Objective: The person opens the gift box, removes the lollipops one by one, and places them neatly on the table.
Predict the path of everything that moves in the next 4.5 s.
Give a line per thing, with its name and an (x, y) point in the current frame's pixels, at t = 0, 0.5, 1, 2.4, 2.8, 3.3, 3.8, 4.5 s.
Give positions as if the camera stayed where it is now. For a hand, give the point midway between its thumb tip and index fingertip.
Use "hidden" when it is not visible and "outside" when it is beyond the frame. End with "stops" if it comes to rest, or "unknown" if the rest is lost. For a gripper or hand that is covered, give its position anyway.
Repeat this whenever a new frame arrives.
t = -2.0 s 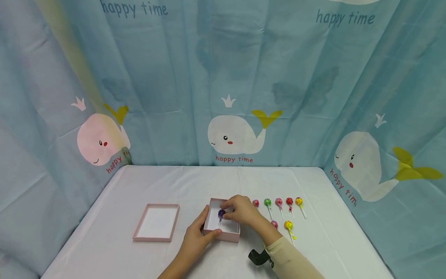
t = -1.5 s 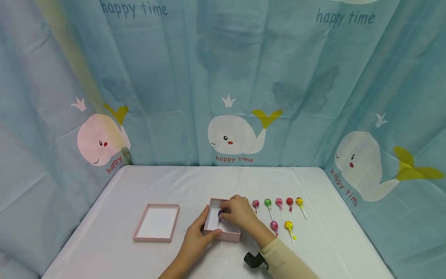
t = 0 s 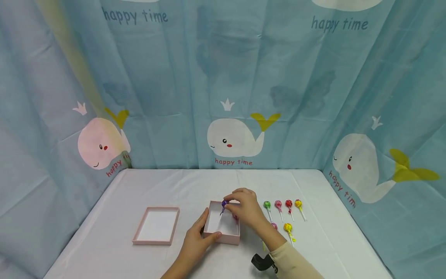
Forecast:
purple lollipop: (224, 205) (236, 201) (257, 201) (301, 214) (302, 220) (299, 225) stops
right hand: (219, 204) (232, 200) (254, 200) (296, 212) (297, 218) (294, 224) stops

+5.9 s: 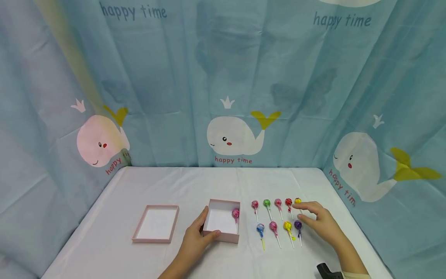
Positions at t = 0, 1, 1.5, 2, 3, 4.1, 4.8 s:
pink lollipop: (236, 215) (236, 215) (236, 215) (236, 215) (235, 215) (225, 218) (225, 217)
right hand: (292, 213) (250, 197) (232, 205) (229, 211) (226, 216) (216, 217) (216, 219)

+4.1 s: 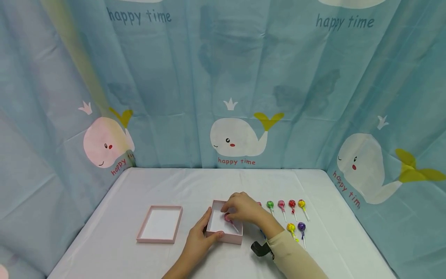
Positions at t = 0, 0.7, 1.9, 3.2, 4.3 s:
pink lollipop: (229, 219) (229, 218) (227, 206) (285, 199) (317, 220)
right hand: (219, 217) (219, 220) (221, 206) (283, 199) (313, 219)

